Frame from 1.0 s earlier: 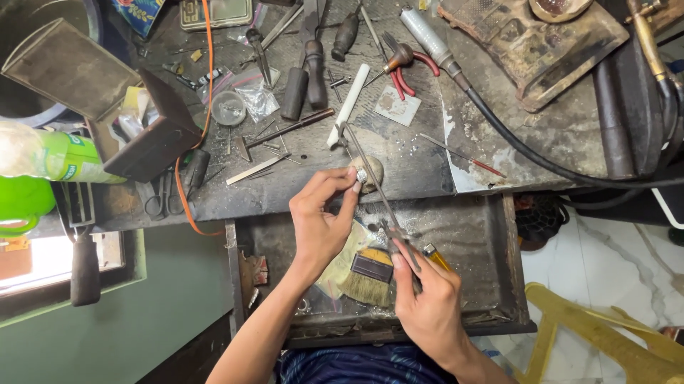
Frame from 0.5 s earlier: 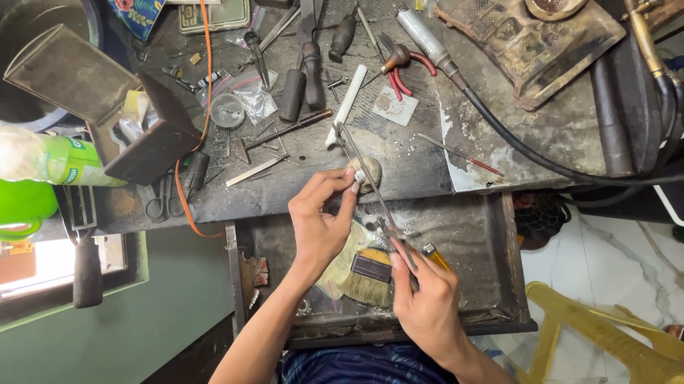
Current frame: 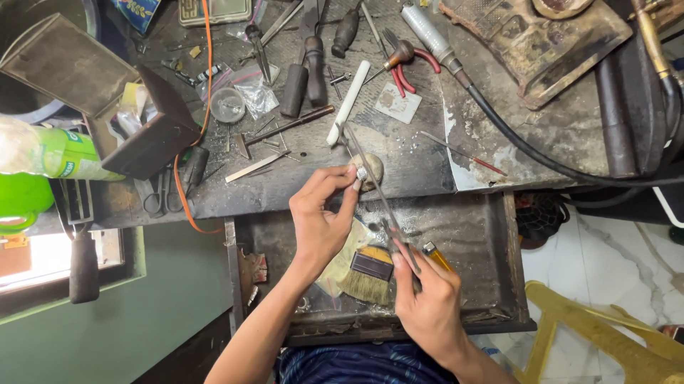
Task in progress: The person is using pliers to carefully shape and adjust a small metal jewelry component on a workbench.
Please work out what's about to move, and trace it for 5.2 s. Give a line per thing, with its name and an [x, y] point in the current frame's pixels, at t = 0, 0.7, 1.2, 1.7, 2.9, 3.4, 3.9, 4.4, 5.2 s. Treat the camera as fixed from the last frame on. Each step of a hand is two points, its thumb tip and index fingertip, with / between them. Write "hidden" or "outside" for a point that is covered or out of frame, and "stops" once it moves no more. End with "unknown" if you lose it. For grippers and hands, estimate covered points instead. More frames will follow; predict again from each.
jeweler's saw with metal frame: [389, 211] [388, 202] [386, 201] [388, 208] [383, 199] [382, 195] [382, 199] [388, 209] [376, 188]
right hand: [397, 260]/[395, 239] [396, 250]/[394, 231] [393, 246]/[391, 227] [394, 254]/[391, 232] [395, 241]/[395, 222] [396, 237]/[394, 219] [394, 244]/[396, 244] [398, 255]/[400, 247] [395, 233]/[391, 221]

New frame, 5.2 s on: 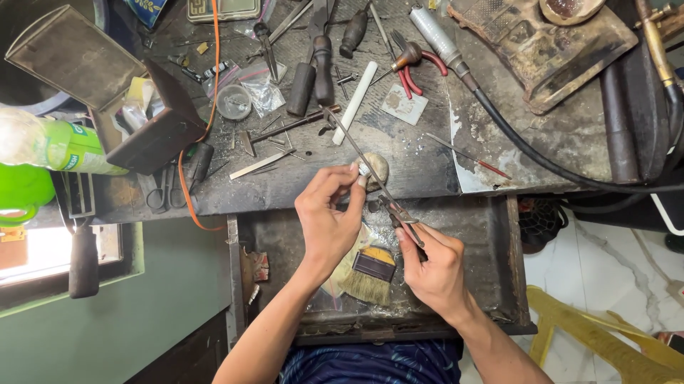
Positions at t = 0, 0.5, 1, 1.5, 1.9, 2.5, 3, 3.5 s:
jeweler's saw with metal frame: [382, 188] [383, 187] [382, 185] [384, 190] [389, 202] [391, 187] [390, 178] [390, 178]

